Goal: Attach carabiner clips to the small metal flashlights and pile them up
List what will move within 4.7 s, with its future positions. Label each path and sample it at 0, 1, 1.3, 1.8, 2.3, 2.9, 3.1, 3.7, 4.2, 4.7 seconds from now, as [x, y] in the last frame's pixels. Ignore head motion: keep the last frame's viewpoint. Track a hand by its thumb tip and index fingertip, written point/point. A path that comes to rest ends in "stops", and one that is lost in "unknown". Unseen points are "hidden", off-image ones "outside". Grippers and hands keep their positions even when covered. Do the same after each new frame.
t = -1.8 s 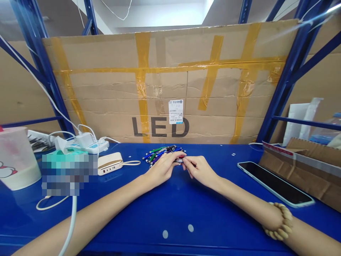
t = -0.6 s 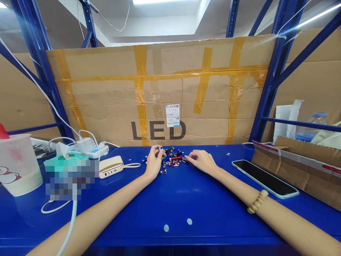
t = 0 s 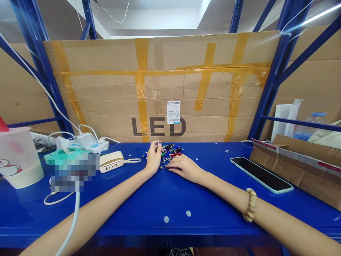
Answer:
small blue metal flashlight: hidden [172, 155] [173, 158] [174, 158] [174, 157] [174, 156] [178, 156] [180, 159] [180, 157] [157, 145]
left hand: [161, 143]/[162, 143] [178, 153]/[177, 156] [180, 158]/[178, 161] [181, 158]/[178, 162] [180, 157]/[180, 160] [179, 157]/[178, 160] [180, 158]/[182, 160] [180, 163]/[184, 162] [181, 160]/[186, 157] [160, 143]/[161, 142]
right hand: [169, 169]/[164, 169] [181, 153]/[179, 152] [182, 152]/[179, 151] [184, 149]/[182, 149] [179, 153]/[179, 153] [179, 155]/[179, 155] [182, 157]/[183, 158] [182, 162]/[184, 171] [181, 158]/[182, 166] [170, 173]/[164, 170]

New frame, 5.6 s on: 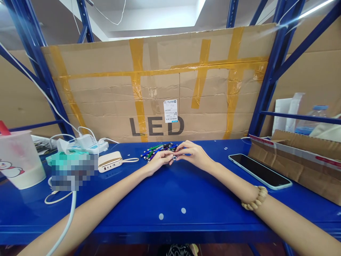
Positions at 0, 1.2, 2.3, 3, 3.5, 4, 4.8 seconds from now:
small blue metal flashlight: [173, 156] [174, 160] [176, 159] [174, 158] [157, 147] hidden hidden
left hand: [176, 154]/[177, 158] [178, 163]/[181, 155] [177, 162]/[183, 157] [175, 160]/[180, 155] [159, 147]/[161, 144] [161, 148]/[162, 148] [161, 149]/[162, 149]
right hand: [176, 158]/[174, 156] [178, 163]/[177, 165] [178, 159]/[177, 163] [177, 157]/[176, 160] [188, 149]/[185, 149] [183, 156]/[181, 155] [182, 156]/[182, 155]

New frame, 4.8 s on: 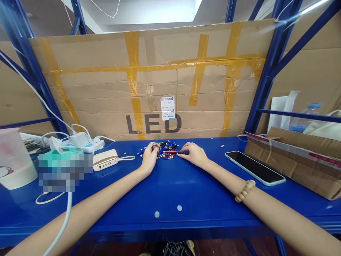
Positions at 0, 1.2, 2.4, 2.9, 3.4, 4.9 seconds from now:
small black metal flashlight: [153, 148] [153, 148] [160, 150] stops
left hand: [157, 147]/[159, 147] [158, 147]/[159, 147] [169, 147]/[167, 155] [168, 147]/[168, 151] [168, 149]/[168, 156] [168, 151]/[163, 158]
right hand: [179, 153]/[179, 153] [179, 154]/[181, 157] [173, 153]/[172, 153] [172, 154]/[169, 147] [172, 156]/[168, 150] [174, 149]/[174, 154]

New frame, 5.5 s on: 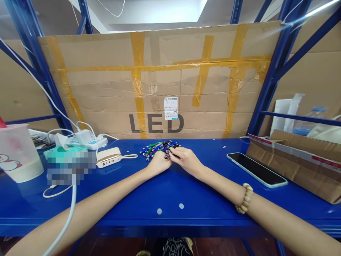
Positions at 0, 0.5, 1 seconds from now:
small metal carabiner clip: [170, 151] [171, 153] [193, 146]
left hand: [174, 158]/[166, 163] [171, 155]/[165, 160] [175, 156]/[173, 158]
right hand: [170, 154]/[168, 154] [171, 156]/[169, 157] [192, 145]/[188, 144]

